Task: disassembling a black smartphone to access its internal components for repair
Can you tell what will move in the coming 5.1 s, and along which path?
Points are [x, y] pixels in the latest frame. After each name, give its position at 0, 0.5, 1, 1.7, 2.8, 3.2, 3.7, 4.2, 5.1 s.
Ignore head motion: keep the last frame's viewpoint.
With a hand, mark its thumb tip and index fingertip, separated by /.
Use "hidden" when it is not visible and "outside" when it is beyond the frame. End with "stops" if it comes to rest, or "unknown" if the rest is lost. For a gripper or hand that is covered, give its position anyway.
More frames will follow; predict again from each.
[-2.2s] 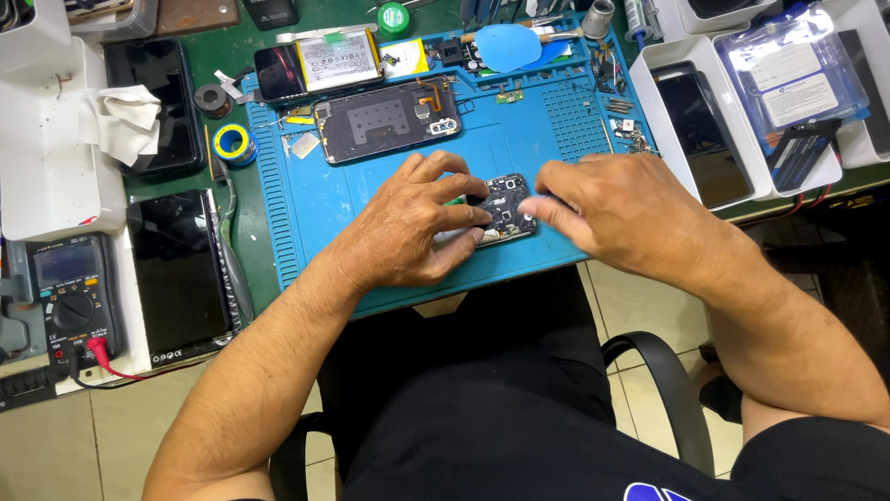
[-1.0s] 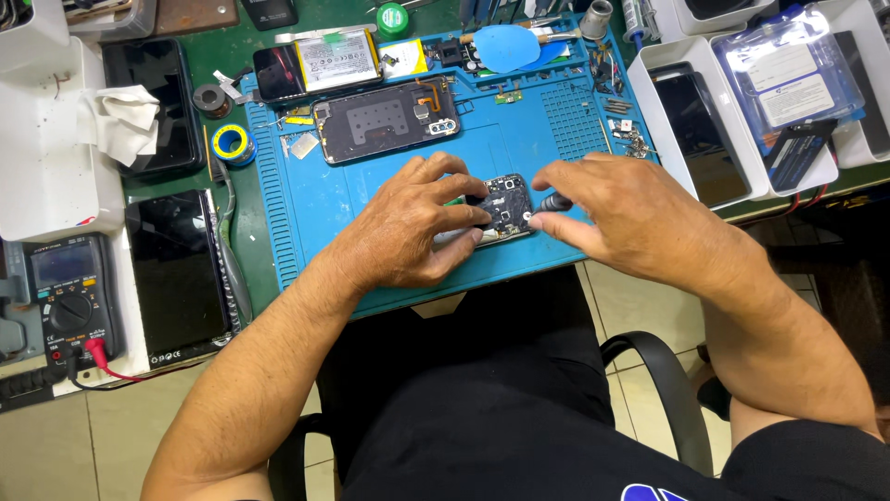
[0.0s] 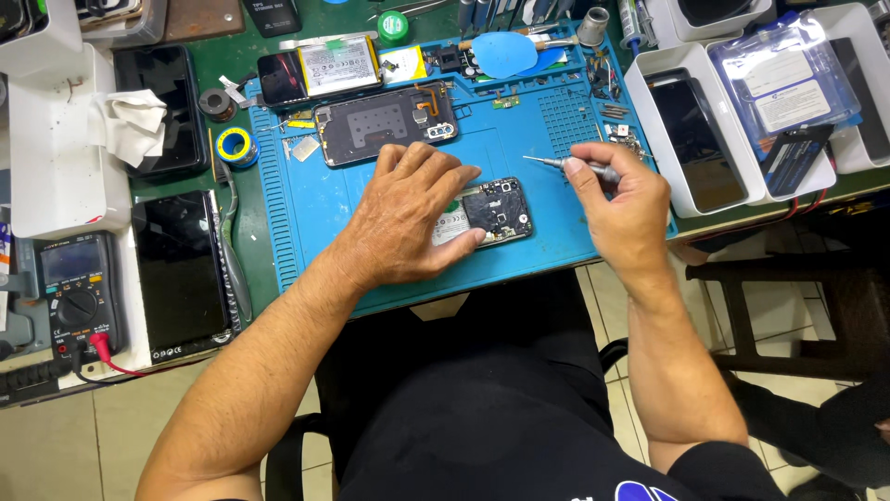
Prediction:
gray precision screwdriver: [578, 167] [564, 181] [563, 179] [563, 181] [554, 174] [562, 181] [586, 176] [590, 171] [527, 224]
left hand: [478, 231]/[476, 179] [503, 239]/[490, 177] [500, 241]/[491, 188] [505, 245]/[492, 188] [491, 226]/[491, 187] [484, 203]/[492, 186] [489, 207]/[493, 187] [479, 198]/[492, 187] [480, 198]/[492, 188]
right hand: [567, 165]/[568, 156] [554, 178]/[557, 161] [553, 178]/[556, 161] [556, 175]/[558, 160] [527, 191]/[531, 196] [564, 190]/[572, 150] [599, 165]/[589, 149] [561, 183]/[581, 143] [508, 224]/[511, 210]

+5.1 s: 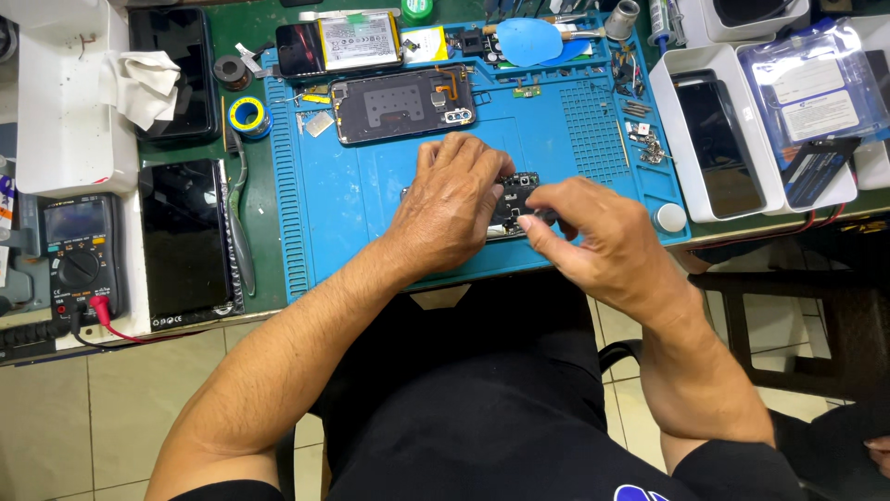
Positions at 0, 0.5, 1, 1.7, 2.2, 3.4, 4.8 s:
gray precision screwdriver: [544, 216] [538, 216] [532, 216] [533, 217] [548, 215] [587, 199] [607, 214]
left hand: [495, 187]/[509, 177] [499, 189]/[507, 178] [500, 194]/[503, 181] [512, 204]/[516, 173] [513, 210]/[517, 170] [509, 213]/[519, 169] [507, 235]/[494, 166]
right hand: [524, 215]/[529, 200] [521, 218]/[531, 216] [525, 235]/[516, 209] [533, 238]/[518, 205] [538, 229]/[527, 205] [564, 209]/[567, 188] [589, 209]/[599, 187]

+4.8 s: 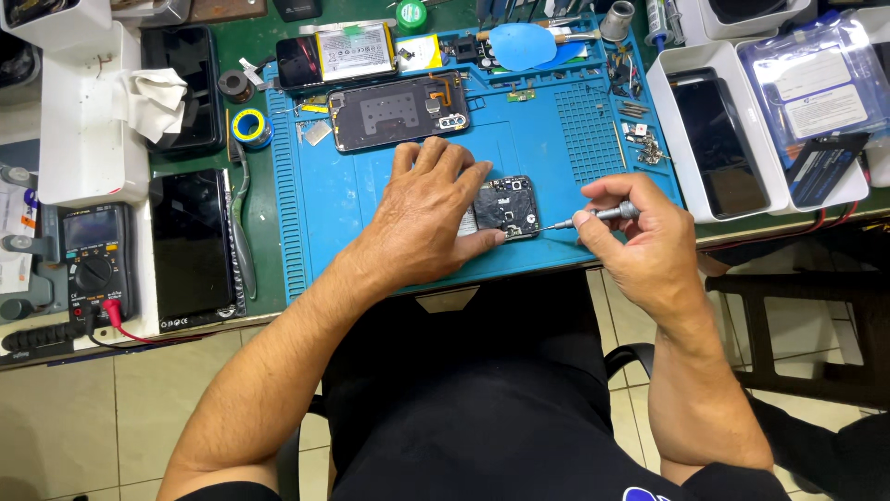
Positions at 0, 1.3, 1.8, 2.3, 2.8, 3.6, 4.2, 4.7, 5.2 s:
gray precision screwdriver: [598, 216] [547, 223] [575, 223] [559, 223] [562, 224] [568, 224] [572, 227] [589, 221] [600, 182]
left hand: [498, 238]/[485, 170] [510, 247]/[478, 201] [530, 221]/[502, 178] [504, 191]/[503, 169] [513, 201]/[507, 183] [516, 241]/[514, 166] [515, 242]/[521, 163] [516, 239]/[511, 172] [526, 231]/[504, 171]
right hand: [580, 211]/[590, 189] [550, 228]/[535, 208] [544, 227]/[553, 211] [548, 238]/[539, 199] [550, 231]/[542, 202] [558, 232]/[551, 209] [566, 233]/[554, 221] [578, 229]/[573, 217] [589, 178]/[596, 162]

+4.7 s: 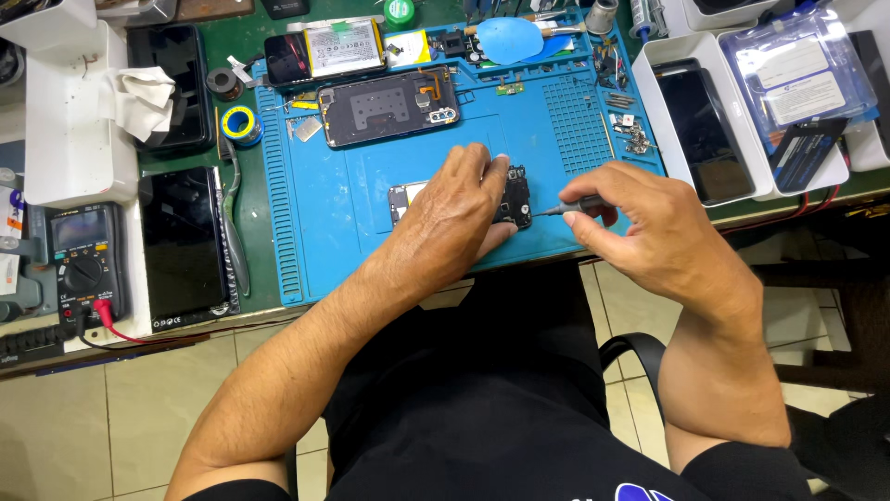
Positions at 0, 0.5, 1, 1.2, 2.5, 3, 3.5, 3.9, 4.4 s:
gray precision screwdriver: [578, 206] [588, 170] [582, 164] [582, 165] [540, 158] stops
black motherboard cover plate: [510, 196] [503, 197] [365, 103] [363, 103] stops
left hand: [509, 231]/[502, 164] [518, 223]/[495, 164] [379, 131]/[356, 72] [375, 130]/[353, 68] [459, 236]/[451, 161] [460, 238]/[452, 169] [459, 236]/[452, 171] [457, 237]/[448, 174] [458, 241]/[446, 182]
right hand: [569, 218]/[563, 206] [578, 168]/[585, 152] [577, 160]/[583, 151] [577, 161]/[582, 150] [521, 223]/[522, 212] [523, 225]/[526, 222] [520, 225]/[520, 223] [531, 203]/[529, 200] [602, 152]/[530, 137]

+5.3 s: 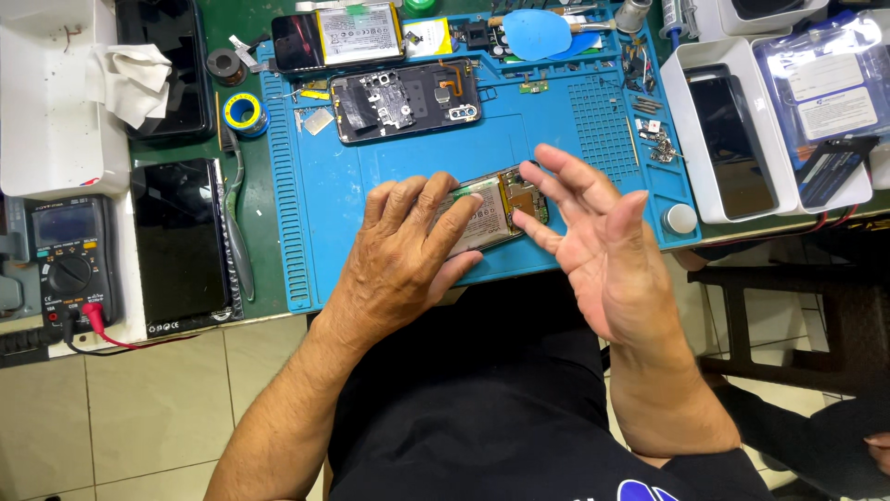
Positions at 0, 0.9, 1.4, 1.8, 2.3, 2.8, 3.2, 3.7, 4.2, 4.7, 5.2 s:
opened black smartphone body: [481, 213] [481, 211] [478, 211] [473, 214] [475, 218] [475, 211] [479, 219] [470, 216] [467, 216] [461, 217] [479, 213]
silver battery with green pull tab: [474, 216] [474, 216] [474, 216] [474, 216] [463, 221] [482, 216] [482, 225] [454, 225] [458, 221] [460, 221] [470, 218]
left hand: [478, 253]/[473, 199] [478, 253]/[469, 190] [473, 255]/[458, 177] [427, 213]/[417, 185] [438, 184]/[434, 183] [455, 203]/[449, 207] [472, 215]/[458, 204] [455, 179]/[441, 191] [445, 180]/[430, 169] [454, 196]/[453, 177] [450, 172]/[451, 177]
right hand: [641, 194]/[545, 152] [663, 148]/[563, 145] [546, 183]/[537, 162] [518, 216]/[504, 192] [491, 214]/[489, 190] [486, 240]/[498, 157] [486, 247]/[497, 169] [483, 248]/[492, 170] [476, 249]/[466, 196] [476, 245]/[470, 183] [504, 242]/[518, 142]

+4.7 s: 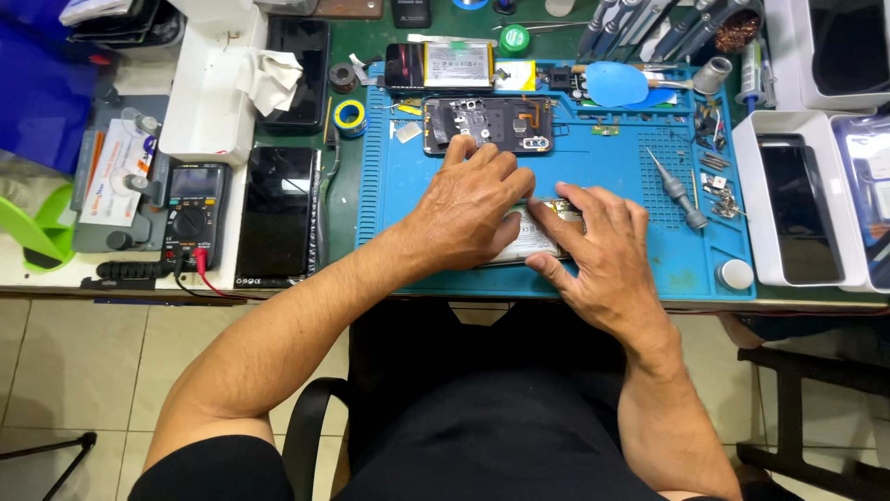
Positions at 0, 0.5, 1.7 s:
left hand: [515, 214]/[517, 197] [515, 192]/[515, 197] [526, 232]/[528, 225]
right hand: [528, 260]/[532, 205] [554, 262]/[582, 174] [556, 266]/[574, 183]

